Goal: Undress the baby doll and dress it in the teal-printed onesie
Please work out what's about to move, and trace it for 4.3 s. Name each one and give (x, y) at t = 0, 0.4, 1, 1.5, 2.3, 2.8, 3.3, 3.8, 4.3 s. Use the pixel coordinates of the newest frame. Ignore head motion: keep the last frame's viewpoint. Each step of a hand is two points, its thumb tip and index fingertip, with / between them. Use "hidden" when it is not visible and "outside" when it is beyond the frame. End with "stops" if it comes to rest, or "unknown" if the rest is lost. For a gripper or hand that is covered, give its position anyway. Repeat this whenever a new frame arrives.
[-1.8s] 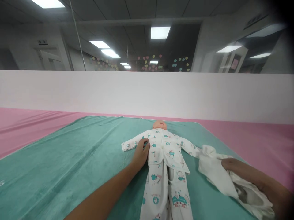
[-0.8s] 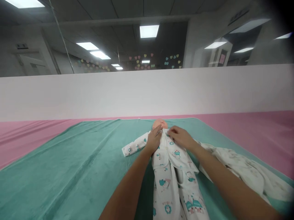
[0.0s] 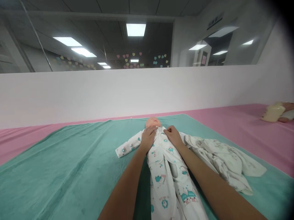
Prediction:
left hand: (155, 131)/(159, 128) (155, 142)/(159, 136) (156, 141)/(160, 137) (155, 142)/(159, 136) (156, 142)/(161, 136) (155, 144)/(161, 137) (154, 143)/(160, 136) stops
right hand: (166, 130)/(166, 131) (159, 141)/(165, 143) (168, 136)/(170, 142) (165, 138)/(162, 137) (164, 137)/(162, 139) (165, 138)/(164, 139) (168, 137)/(167, 138) (164, 140)/(162, 137) (161, 141)/(161, 138)

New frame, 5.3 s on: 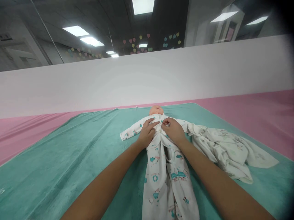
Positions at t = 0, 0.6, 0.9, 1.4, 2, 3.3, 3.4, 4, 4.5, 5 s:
right hand: (164, 125)/(163, 124) (162, 124)/(161, 124) (167, 124)/(165, 121) (160, 128)/(162, 130) (162, 132)/(162, 134) (158, 132)/(162, 134) (158, 132)/(161, 134) (159, 134)/(162, 135) (159, 133)/(161, 133) (159, 133)/(161, 132)

